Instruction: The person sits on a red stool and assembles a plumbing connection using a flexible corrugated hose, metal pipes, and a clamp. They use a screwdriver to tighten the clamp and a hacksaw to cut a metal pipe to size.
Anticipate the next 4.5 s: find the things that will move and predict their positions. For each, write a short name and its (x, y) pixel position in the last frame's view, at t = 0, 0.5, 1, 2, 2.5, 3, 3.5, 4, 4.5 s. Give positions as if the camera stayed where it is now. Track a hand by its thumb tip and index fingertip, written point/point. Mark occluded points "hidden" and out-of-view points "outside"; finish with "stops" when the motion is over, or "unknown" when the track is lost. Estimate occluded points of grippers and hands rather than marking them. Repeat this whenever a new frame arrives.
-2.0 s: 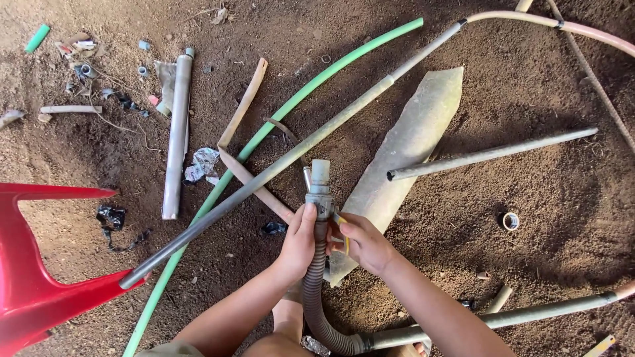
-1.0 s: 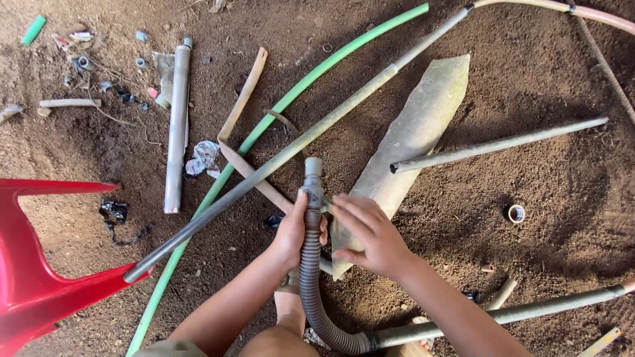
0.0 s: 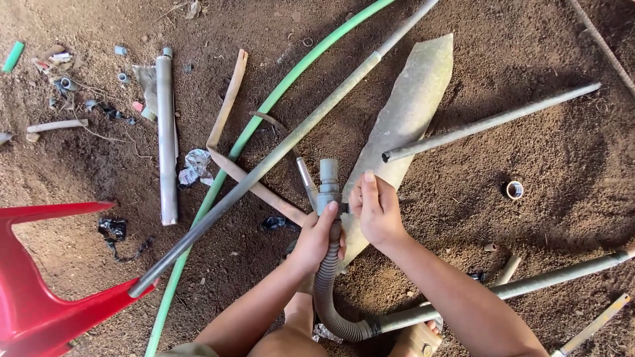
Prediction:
grey corrugated hose with valve and attached pipe: (324, 278) (316, 267) (312, 251) (320, 258) (318, 256) (310, 246) (313, 257) (315, 255) (307, 245)
left hand: (332, 202)/(338, 235) (320, 202)/(336, 209) (333, 192)/(321, 176) (305, 168)/(305, 169) (282, 161)/(306, 181) (312, 185)/(292, 169) (316, 185)/(305, 179) (291, 169)/(289, 175) (304, 174)/(296, 168)
right hand: (372, 171)/(364, 206) (368, 179)/(352, 201) (346, 196)/(341, 217) (328, 199)/(331, 198) (316, 199)/(325, 199) (327, 188)/(325, 209) (328, 196)/(328, 222) (320, 193)/(323, 206) (322, 186)/(322, 212)

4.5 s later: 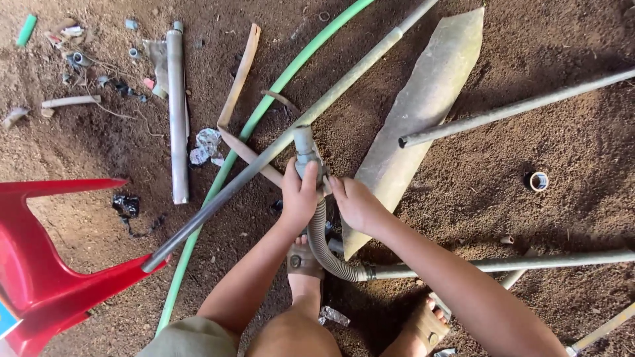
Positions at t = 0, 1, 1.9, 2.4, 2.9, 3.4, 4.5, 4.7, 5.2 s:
grey corrugated hose with valve and attached pipe: (316, 236) (332, 241) (330, 254) (332, 241) (333, 254) (330, 239) (432, 215) (417, 220) (418, 233)
straight dark grey pipe: (517, 108) (517, 108) (517, 108) (517, 108) (517, 108) (517, 108) (517, 108) (517, 108) (531, 103)
left hand: (316, 163)/(308, 156) (321, 156)/(316, 155) (316, 156)/(321, 159) (329, 163)/(320, 159) (322, 156)/(315, 163) (301, 144)/(319, 157) (404, 161)/(411, 166) (398, 165)/(407, 179) (406, 213)/(405, 192)
right hand: (334, 176)/(333, 203) (342, 176)/(342, 194) (344, 175)/(345, 191) (351, 172)/(351, 197) (345, 180)/(347, 201) (358, 297)/(361, 275) (506, 268)/(522, 259) (496, 282)/(502, 268) (480, 294)/(476, 280)

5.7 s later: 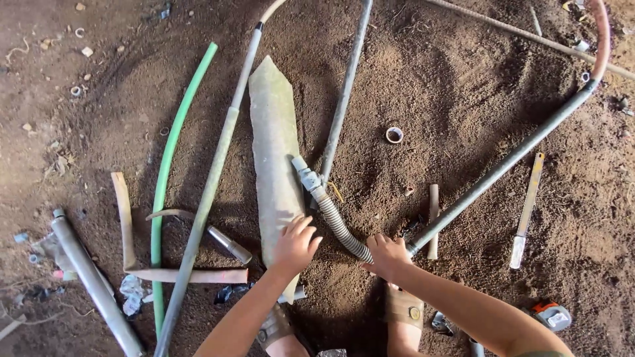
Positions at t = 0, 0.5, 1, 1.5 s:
grey corrugated hose with valve and attached pipe: (337, 226) (340, 224) (326, 245) (303, 246)
straight dark grey pipe: (346, 87) (347, 84) (341, 103) (341, 103)
left hand: (321, 236)/(314, 230) (324, 251)/(319, 252) (287, 220)/(315, 229) (280, 227)/(278, 210)
right hand: (362, 265)/(372, 247) (357, 257)/(368, 251) (349, 283)/(349, 262) (345, 279)/(337, 256)

